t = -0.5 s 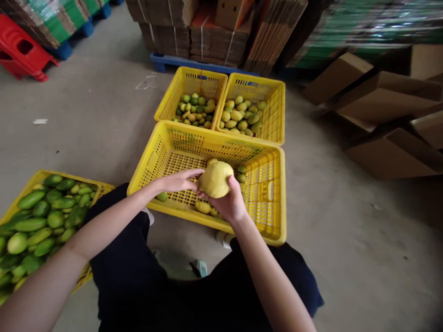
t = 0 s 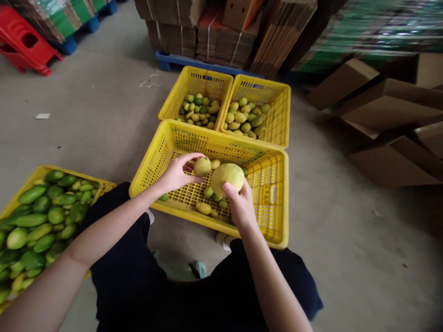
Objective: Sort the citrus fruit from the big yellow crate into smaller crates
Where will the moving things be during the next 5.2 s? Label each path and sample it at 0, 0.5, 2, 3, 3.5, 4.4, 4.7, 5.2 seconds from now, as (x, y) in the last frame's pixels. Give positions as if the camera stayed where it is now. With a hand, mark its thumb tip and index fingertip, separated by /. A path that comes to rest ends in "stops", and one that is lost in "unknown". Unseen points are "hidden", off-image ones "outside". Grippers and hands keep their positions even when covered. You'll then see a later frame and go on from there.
large yellow lemon: (228, 180) (228, 172) (237, 184) (230, 187) (233, 185) (227, 194) (226, 189) (227, 184)
small yellow lemon: (202, 167) (200, 162) (183, 165) (172, 163) (173, 165) (188, 173) (195, 174) (200, 174)
left hand: (204, 181)/(206, 161) (203, 177)/(207, 153) (186, 153)/(192, 159) (175, 150)/(179, 152) (175, 154)/(179, 157) (192, 165)/(198, 167) (192, 166)/(203, 169) (198, 160)/(207, 175)
right hand: (221, 182)/(220, 174) (221, 176)/(234, 167) (248, 169)/(241, 171) (239, 173)/(230, 173) (240, 171)/(232, 173) (234, 176)/(224, 174) (234, 177)/(225, 175) (236, 173)/(217, 176)

